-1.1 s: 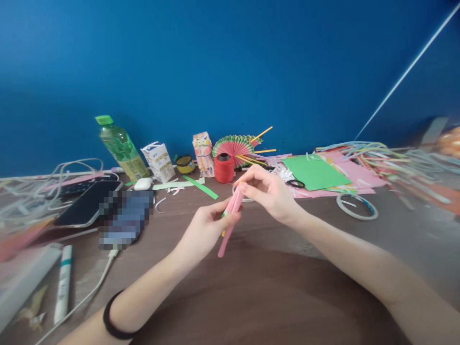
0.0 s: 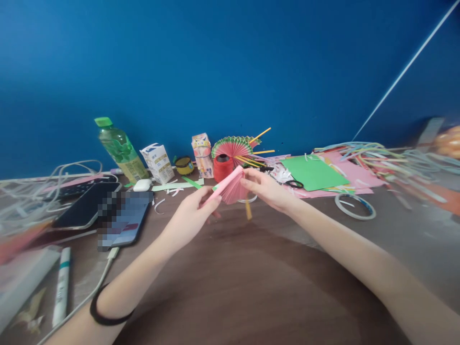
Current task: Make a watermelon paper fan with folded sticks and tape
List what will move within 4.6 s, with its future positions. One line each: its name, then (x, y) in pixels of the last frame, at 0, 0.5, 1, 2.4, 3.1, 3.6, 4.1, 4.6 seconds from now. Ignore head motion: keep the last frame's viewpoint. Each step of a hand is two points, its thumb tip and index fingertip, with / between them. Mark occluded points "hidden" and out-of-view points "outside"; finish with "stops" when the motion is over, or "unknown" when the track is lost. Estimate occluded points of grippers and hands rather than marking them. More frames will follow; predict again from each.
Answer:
watermelon paper fan with pink and yellow handles: (231, 188) (226, 203) (220, 176) (209, 171) (209, 172) (213, 166) (214, 175) (215, 184)
left hand: (222, 198)/(224, 195) (198, 203)/(200, 206) (191, 192)/(186, 203) (223, 202)/(223, 201) (218, 201)/(220, 200) (211, 198)/(215, 199) (202, 200)/(196, 211) (192, 189)/(195, 183)
right hand: (240, 181)/(233, 180) (251, 202)/(254, 204) (250, 181)/(259, 188) (224, 206)/(215, 198) (224, 208)/(218, 197) (238, 185)/(240, 180) (246, 180)/(243, 178) (247, 182)/(246, 185)

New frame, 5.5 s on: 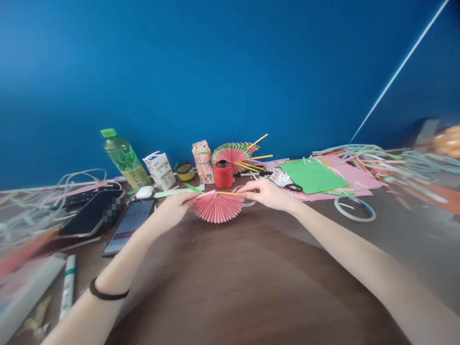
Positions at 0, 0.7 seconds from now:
left hand: (198, 199)/(204, 198) (213, 204)/(213, 191)
right hand: (242, 195)/(235, 195) (233, 198)/(221, 186)

